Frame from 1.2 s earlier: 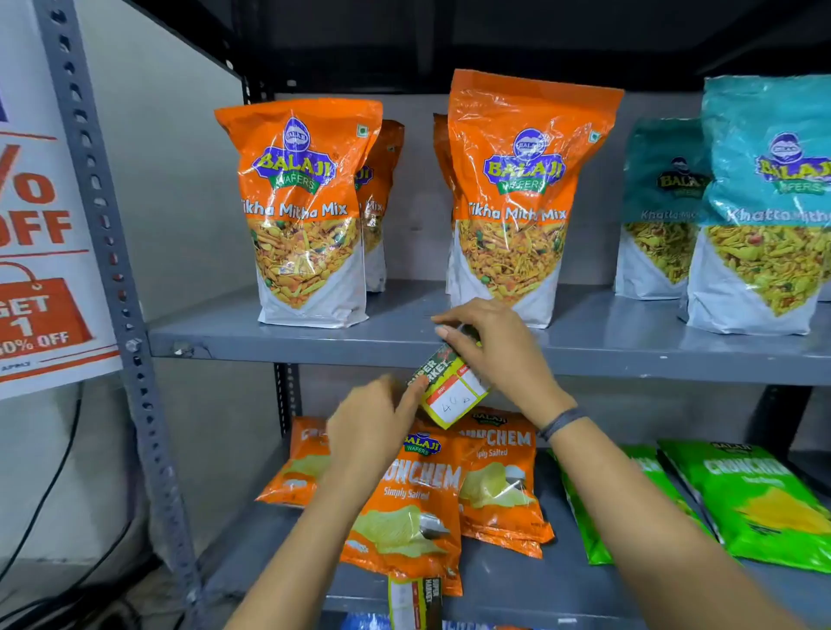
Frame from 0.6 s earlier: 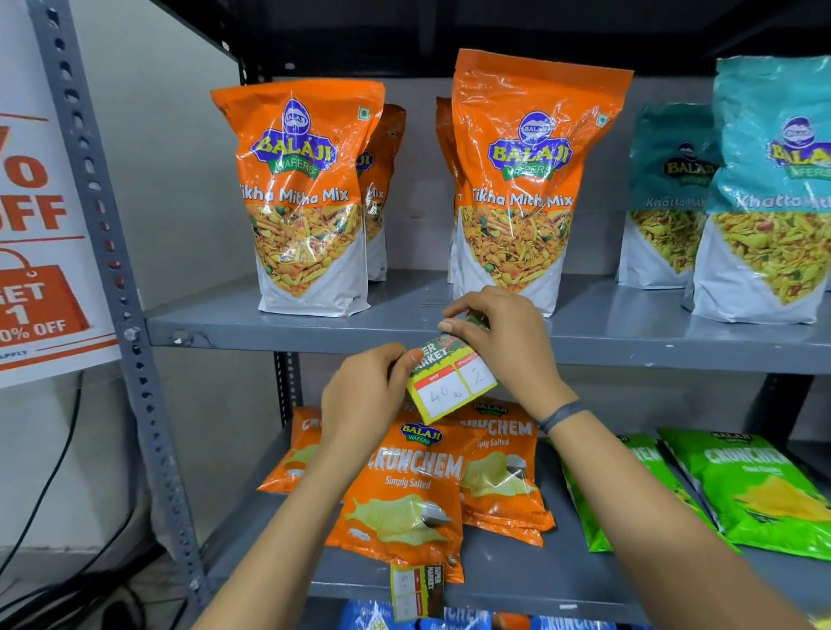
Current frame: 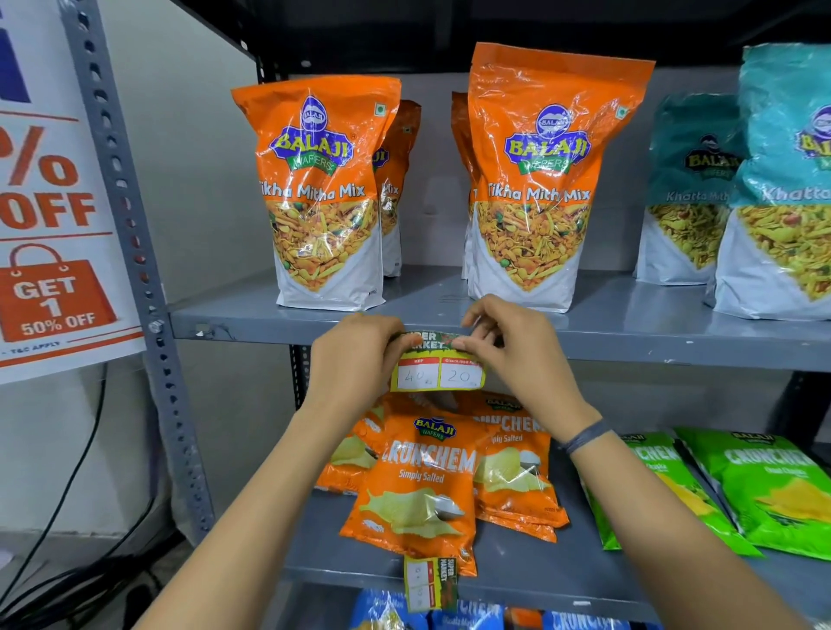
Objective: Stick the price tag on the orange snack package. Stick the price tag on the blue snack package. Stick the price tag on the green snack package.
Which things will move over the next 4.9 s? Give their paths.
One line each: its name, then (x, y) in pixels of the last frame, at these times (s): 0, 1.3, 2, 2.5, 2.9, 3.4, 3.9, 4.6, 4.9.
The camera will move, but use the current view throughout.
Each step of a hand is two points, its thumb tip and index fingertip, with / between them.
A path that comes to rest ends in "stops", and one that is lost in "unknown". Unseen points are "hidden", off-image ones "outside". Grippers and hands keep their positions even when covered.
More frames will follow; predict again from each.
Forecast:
left hand: (415, 331)/(400, 340) outside outside outside outside outside outside outside outside
right hand: (452, 340)/(465, 327) outside outside outside outside outside outside outside outside

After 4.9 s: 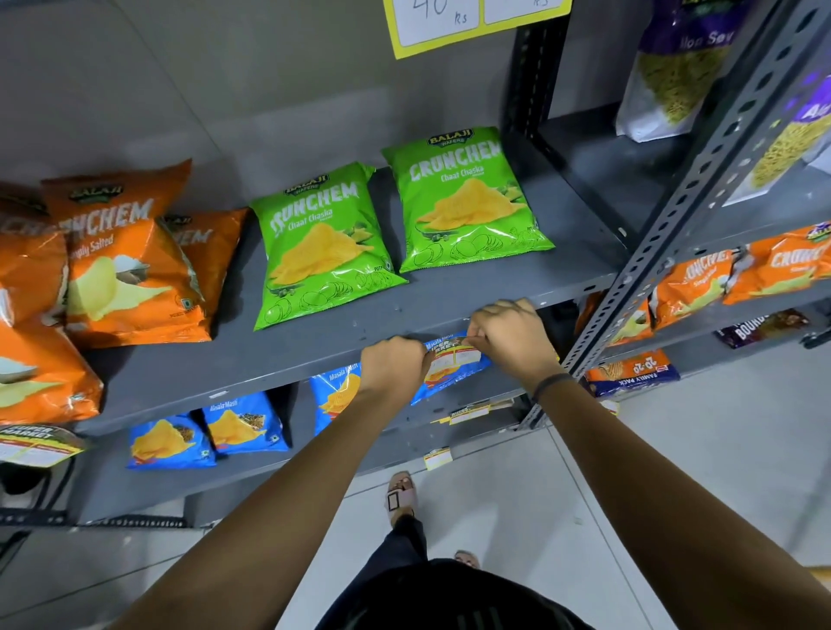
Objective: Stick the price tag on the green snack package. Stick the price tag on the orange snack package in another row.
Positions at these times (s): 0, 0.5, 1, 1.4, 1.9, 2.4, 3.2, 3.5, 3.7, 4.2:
yellow supermarket price tag: (451, 351) (449, 344) (453, 343) (444, 345) (432, 349) stops
yellow supermarket price tag: (39, 446) (39, 446) (39, 446) (39, 446) (48, 446) (90, 440) (102, 453) (95, 447) stops
left hand: (429, 347)/(411, 359) (413, 340)/(404, 358) (442, 323)/(410, 335) (359, 342)/(345, 361) outside (41, 407)/(39, 410) (45, 456)/(19, 473) (35, 457)/(10, 477) (31, 447)/(0, 471) (41, 436)/outside
right hand: (466, 342)/(477, 337) (471, 330)/(479, 333) (465, 324)/(478, 321) (405, 332)/(407, 326) (107, 428)/(128, 433) (73, 442)/(60, 461) (108, 440)/(116, 445) (102, 435)/(117, 442) (80, 434)/(110, 435) (76, 435)/(108, 434)

